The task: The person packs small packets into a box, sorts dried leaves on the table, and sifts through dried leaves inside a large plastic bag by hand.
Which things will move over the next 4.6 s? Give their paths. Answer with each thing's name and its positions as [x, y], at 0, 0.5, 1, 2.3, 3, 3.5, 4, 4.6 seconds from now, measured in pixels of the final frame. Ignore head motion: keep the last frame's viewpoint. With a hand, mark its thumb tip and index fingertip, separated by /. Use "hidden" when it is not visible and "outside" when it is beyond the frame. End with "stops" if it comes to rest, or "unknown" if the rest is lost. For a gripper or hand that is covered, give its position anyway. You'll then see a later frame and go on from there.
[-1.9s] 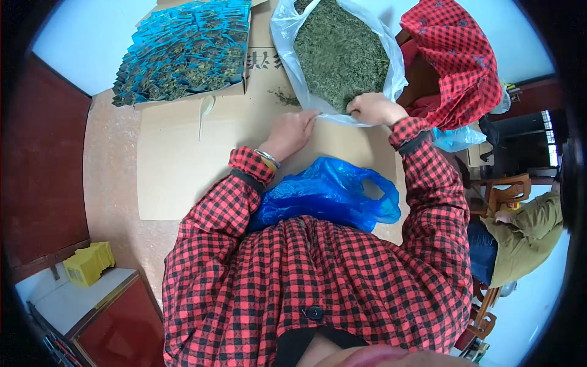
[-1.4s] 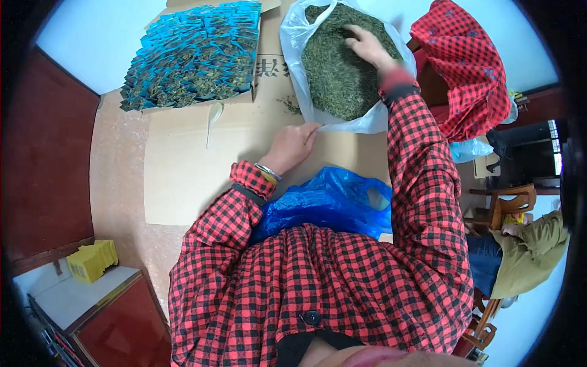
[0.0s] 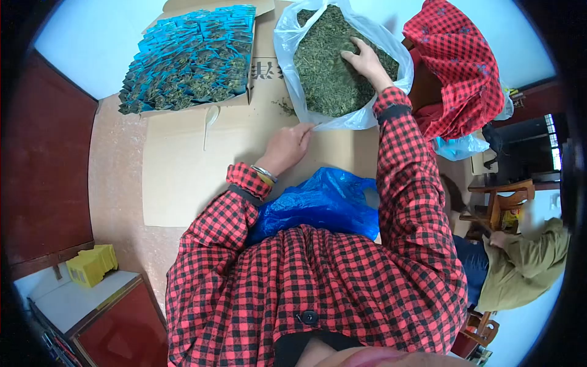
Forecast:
small bunch of dried stems: hidden hidden [315, 102] hidden [280, 108] [281, 108] [281, 108] hidden
left hand: [308, 132]/[310, 128] [297, 120]/[298, 111] [314, 104]/[316, 101] [274, 107]/[281, 111] [275, 107]/[282, 111] [276, 106]/[283, 111] [275, 106]/[283, 110] [271, 107]/[278, 109]
right hand: [345, 51]/[352, 39] [327, 68]/[325, 66] [321, 111]/[318, 108] [355, 69]/[353, 66] [329, 111]/[321, 107] [328, 108]/[321, 103] [314, 115]/[309, 105] [280, 116]/[276, 109]

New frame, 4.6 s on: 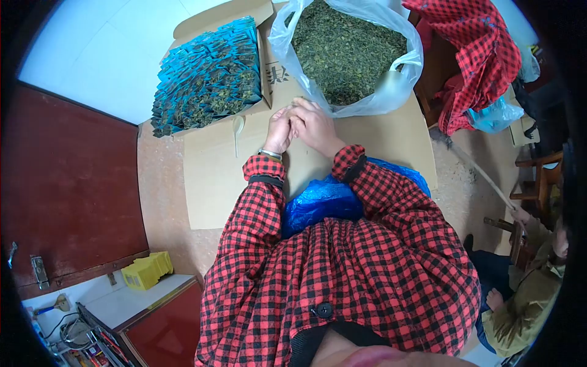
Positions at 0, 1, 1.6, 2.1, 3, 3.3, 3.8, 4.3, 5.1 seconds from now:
right hand: [295, 116]/[291, 110] [319, 7]/outside [383, 60]/[387, 46] [318, 71]/[315, 68] [362, 40]/[357, 28] [362, 100]/[359, 96] [326, 68]/[315, 57] [350, 23]/[353, 15] [355, 44]/[346, 35]

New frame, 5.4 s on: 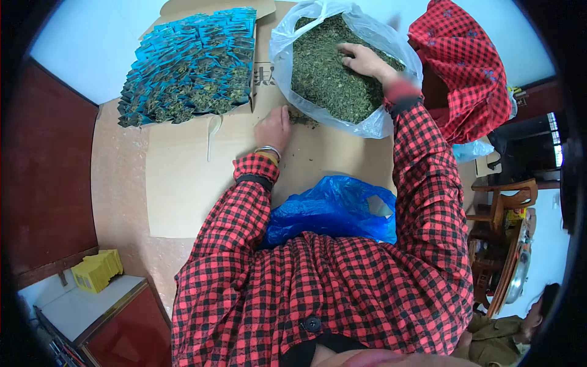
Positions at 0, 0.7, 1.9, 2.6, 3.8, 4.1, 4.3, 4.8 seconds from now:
left hand: [286, 108]/[282, 113] [286, 108]/[282, 113] [286, 108]/[282, 113] [286, 108]/[282, 113] [282, 106]/[277, 109] [263, 127]/[278, 131] [264, 114]/[273, 121] [278, 122]/[281, 124]
right hand: [342, 58]/[336, 49] [340, 58]/[337, 53] [353, 61]/[352, 60] [367, 73]/[368, 75] [332, 84]/[317, 76] [299, 106]/[289, 99] [340, 36]/[341, 33] [326, 13]/[329, 8]

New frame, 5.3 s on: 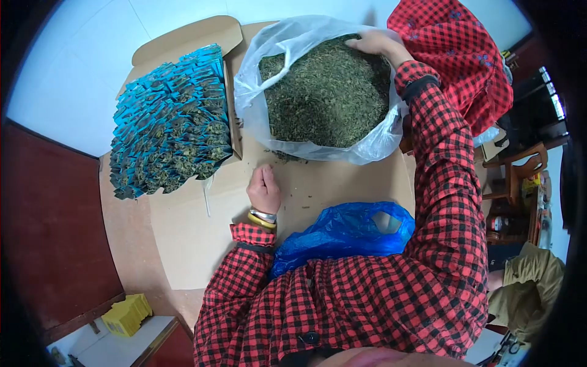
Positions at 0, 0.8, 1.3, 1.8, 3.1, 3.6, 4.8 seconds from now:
left hand: [266, 167]/[269, 166] [268, 167]/[270, 165] [268, 167]/[270, 165] [268, 167]/[270, 165] [271, 166]/[273, 163] [268, 166]/[270, 165] [279, 178]/[308, 172]
right hand: [343, 47]/[344, 43] [301, 54]/[303, 42] [364, 112]/[363, 74] [353, 41]/[350, 29] [369, 100]/[367, 73] [315, 92]/[316, 84] [340, 199]/[328, 192]

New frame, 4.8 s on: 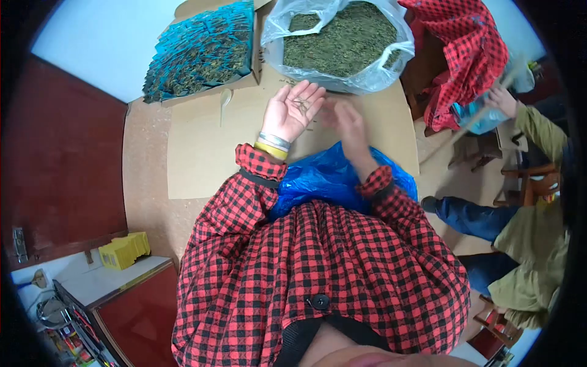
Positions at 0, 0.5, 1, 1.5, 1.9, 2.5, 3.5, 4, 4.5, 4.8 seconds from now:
white plastic bag of dried leaves: [337, 40] [337, 40] [344, 41] [340, 31] [335, 34] [338, 29] [329, 33] [340, 35] stops
left hand: [284, 85]/[309, 81] [411, 116]/[406, 124] [312, 25]/[305, 12] outside outside outside [290, 89]/[290, 88] [326, 39]/[319, 21] [327, 13]/[323, 16] [321, 10]/[320, 14]
right hand: [335, 106]/[326, 102] [344, 147]/[345, 136] [337, 83]/[329, 72] [365, 62]/[362, 61] [389, 84]/[389, 85] [411, 63]/[416, 61] [321, 50]/[308, 41] [380, 38]/[379, 25] [380, 11]/[380, 0] [372, 15]/[368, 7]

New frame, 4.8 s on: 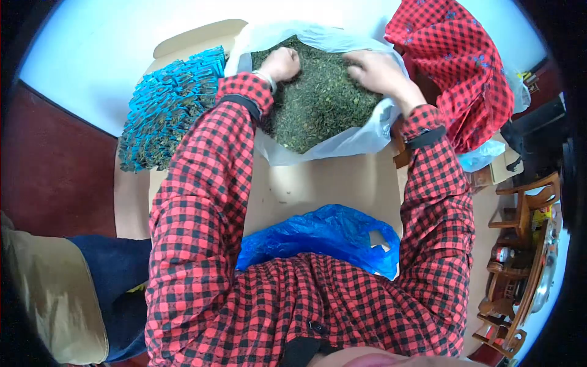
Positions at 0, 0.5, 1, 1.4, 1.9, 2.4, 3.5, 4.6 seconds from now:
white plastic bag of dried leaves: [317, 92] [320, 95] [307, 97] stops
left hand: [295, 59]/[295, 63] [305, 93]/[305, 97] [264, 83]/[267, 87] [269, 78]/[270, 83] [270, 79]/[275, 84] [269, 80]/[277, 81] [273, 89]/[280, 92] [234, 79]/[250, 73]
right hand: [352, 68]/[348, 55] [373, 93]/[366, 88] [309, 106]/[304, 101] [344, 68]/[336, 63] [331, 73]/[326, 72] [299, 81]/[303, 82] [296, 90]/[296, 93] [276, 58]/[283, 55]

